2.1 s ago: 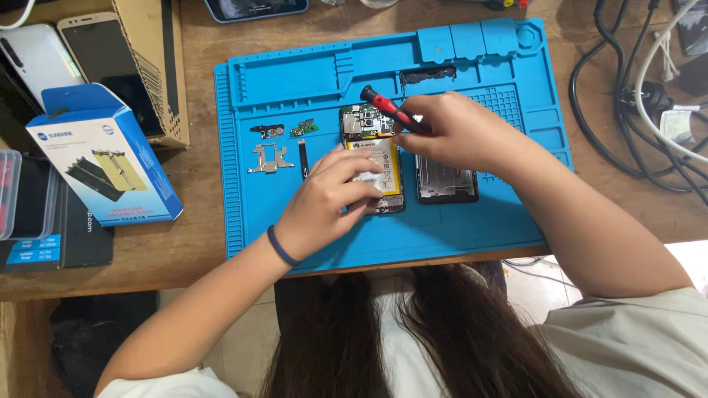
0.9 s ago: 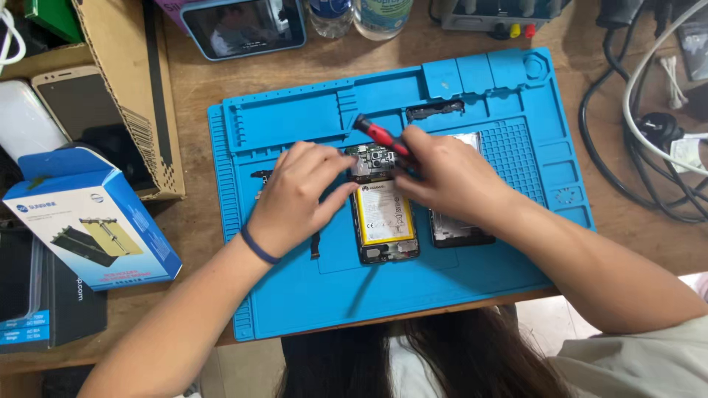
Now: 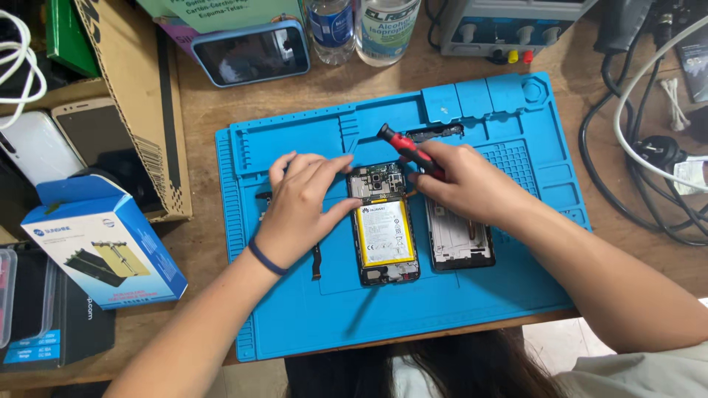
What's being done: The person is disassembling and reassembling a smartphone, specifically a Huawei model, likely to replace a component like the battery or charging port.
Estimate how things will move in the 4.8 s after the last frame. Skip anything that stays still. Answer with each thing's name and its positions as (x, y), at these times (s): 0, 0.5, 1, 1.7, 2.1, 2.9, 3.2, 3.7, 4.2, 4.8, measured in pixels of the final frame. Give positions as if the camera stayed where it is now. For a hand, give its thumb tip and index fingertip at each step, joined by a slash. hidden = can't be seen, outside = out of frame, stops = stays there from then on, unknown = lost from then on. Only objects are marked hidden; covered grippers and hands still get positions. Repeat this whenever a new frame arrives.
red and black screwdriver: (420, 158) (419, 150) (422, 151) (434, 144) (434, 145) (431, 147) (430, 140) (381, 117) (362, 130) (362, 129)
left hand: (352, 201)/(350, 162) (358, 202)/(355, 157) (359, 203)/(358, 160) (357, 201)/(364, 167) (356, 201)/(361, 162) (356, 203)/(351, 158) (355, 202)/(345, 174) (303, 172)/(298, 179) (309, 188)/(308, 196) (307, 187)/(305, 195)
right hand: (418, 183)/(412, 164) (412, 176)/(404, 164) (408, 176)/(399, 167) (418, 162)/(406, 158) (418, 163)/(406, 159) (416, 166)/(405, 162) (415, 152)/(401, 156) (361, 127)/(357, 127) (343, 144)/(347, 140) (345, 139)/(349, 137)

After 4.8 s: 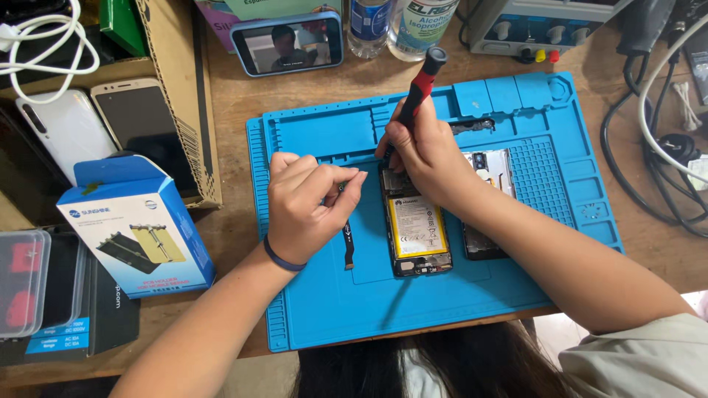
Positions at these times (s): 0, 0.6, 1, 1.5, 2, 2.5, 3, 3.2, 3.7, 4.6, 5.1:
red and black screwdriver: (407, 115) (410, 111) (408, 111) (408, 112) (406, 112) (398, 116) (393, 124) (393, 130) (386, 144) (410, 146) (403, 144)
opened Huawei phone with yellow-edged battery: (415, 219) (415, 219) (415, 219) (415, 219) (415, 219) (414, 218) (413, 217) (413, 220) (422, 235) stops
left hand: (358, 168)/(357, 176) (339, 152)/(337, 158) (339, 151)/(337, 156) (338, 151)/(336, 156) (339, 151)/(337, 157) (399, 308)/(422, 237) (418, 281)/(427, 252) (421, 283)/(429, 261) (422, 265)/(426, 244) (427, 103)/(414, 110) (427, 118)/(424, 108)
right hand: (391, 124)/(392, 123) (395, 123)/(394, 123) (393, 122)/(392, 122) (393, 122)/(390, 123) (389, 123)/(388, 126) (386, 132)/(384, 127) (381, 140)/(375, 137) (380, 145)/(375, 144) (376, 168)/(367, 161) (498, 54)/(459, 70) (389, 174)/(403, 122)

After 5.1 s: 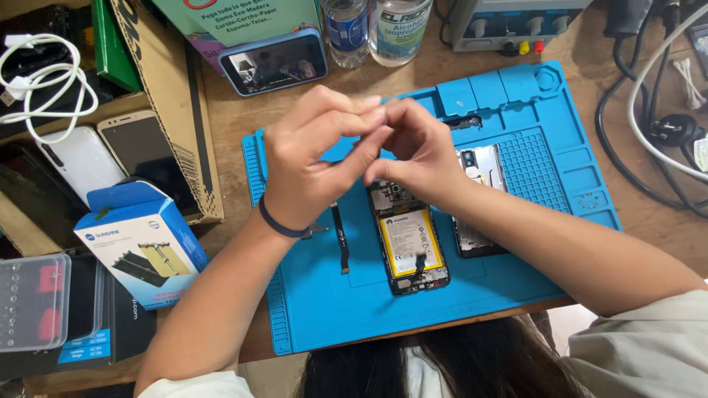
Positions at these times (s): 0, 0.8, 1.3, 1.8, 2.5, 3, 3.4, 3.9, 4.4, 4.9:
left hand: (386, 128)/(382, 119) (370, 119)/(364, 114) (381, 133)/(381, 126) (394, 155)/(388, 143) (367, 124)/(373, 109) (363, 125)/(361, 112) (367, 126)/(362, 111) (370, 130)/(368, 117) (369, 132)/(368, 122) (366, 130)/(364, 114)
right hand: (365, 181)/(376, 130) (362, 152)/(365, 135) (398, 131)/(386, 138) (371, 163)/(382, 141) (366, 189)/(364, 124) (364, 158)/(359, 136) (377, 143)/(360, 113) (361, 165)/(362, 131) (364, 188)/(359, 111) (374, 143)/(374, 114)

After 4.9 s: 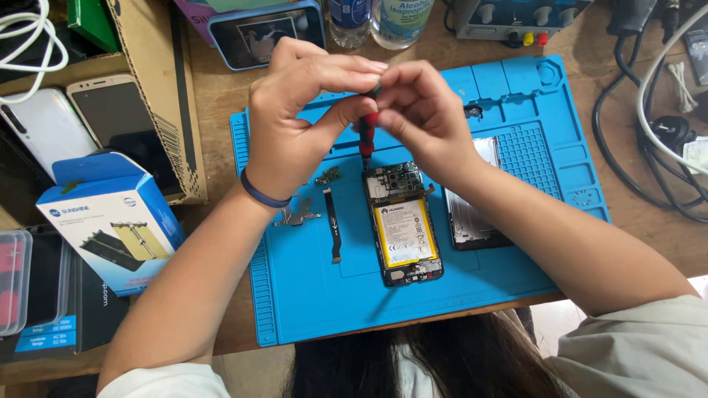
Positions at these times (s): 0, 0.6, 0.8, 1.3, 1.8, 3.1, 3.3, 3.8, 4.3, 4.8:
red and black screwdriver: (367, 125) (370, 127) (369, 127) (383, 131) (391, 127) (383, 122) (375, 130) stops
left hand: (376, 101)/(375, 83) (381, 102)/(378, 92) (377, 103)/(377, 88) (396, 150)/(395, 117) (401, 133)/(403, 119) (385, 121)/(392, 107) (330, 130)/(387, 109) (336, 118)/(380, 100) (345, 121)/(383, 101) (344, 122)/(384, 103)
right hand: (379, 120)/(380, 89) (368, 140)/(376, 109) (368, 159)/(373, 94) (395, 146)/(375, 109) (396, 137)/(374, 130) (381, 151)/(375, 113) (390, 130)/(360, 115) (376, 140)/(371, 125) (379, 145)/(379, 125) (381, 142)/(389, 104)

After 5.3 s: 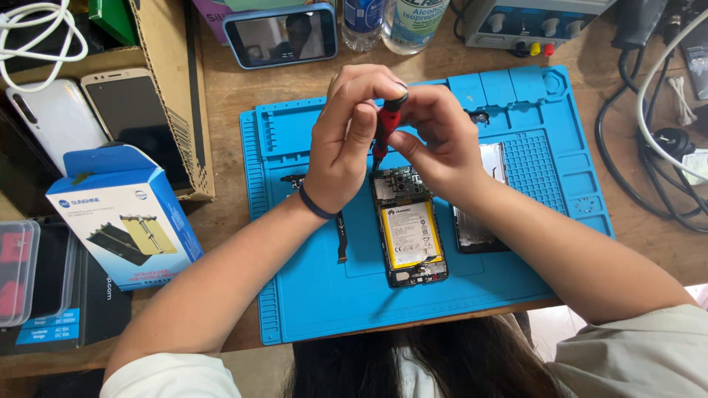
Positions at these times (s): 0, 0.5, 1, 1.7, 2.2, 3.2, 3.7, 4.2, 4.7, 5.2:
red and black screwdriver: (386, 124) (388, 121) (402, 105) (494, 70) (661, 128) (664, 145) (437, 125) (436, 152) (437, 148) (430, 166)
left hand: (366, 112)/(396, 98) (364, 110)/(396, 91) (345, 94)/(348, 54) (347, 92)/(357, 65) (363, 103)/(363, 80) (387, 115)/(382, 96) (379, 203)/(365, 171) (380, 201)/(367, 171) (380, 202)/(368, 171) (374, 202)/(369, 171)
right hand: (391, 141)/(398, 106) (371, 162)/(386, 113) (381, 129)/(383, 118) (479, 64)/(474, 62) (667, 106)/(648, 101) (660, 130)/(647, 128) (420, 134)/(428, 133) (432, 173)/(414, 126) (433, 167)/(424, 126) (442, 173)/(427, 153)

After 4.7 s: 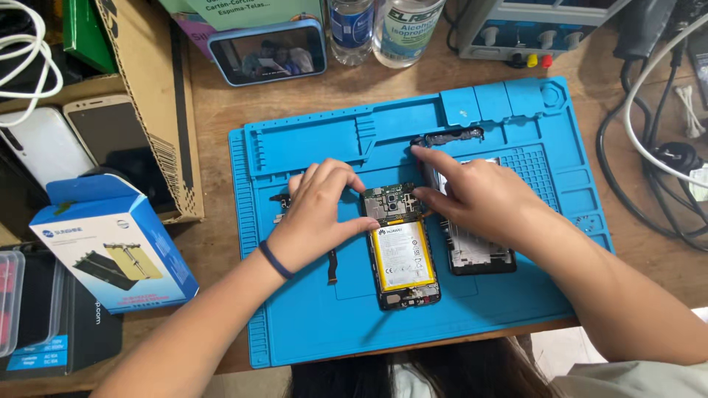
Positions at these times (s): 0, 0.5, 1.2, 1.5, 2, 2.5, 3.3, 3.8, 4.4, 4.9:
red and black screwdriver: (430, 172) (423, 191) stops
left hand: (373, 225)/(361, 194) (368, 224)/(361, 193) (366, 200)/(361, 182) (363, 195)/(364, 179) (359, 193)/(362, 180) (367, 192)/(385, 177) (372, 202)/(392, 191) (371, 202)/(389, 187) (369, 201)/(387, 185) (374, 206)/(387, 183)
right hand: (427, 191)/(417, 148) (436, 196)/(421, 176) (425, 189)/(416, 190) (422, 184)/(415, 190) (421, 186)/(416, 199) (416, 187)/(409, 197) (405, 205)/(404, 200) (409, 192)/(404, 197) (415, 200)/(400, 193) (413, 201)/(400, 198)

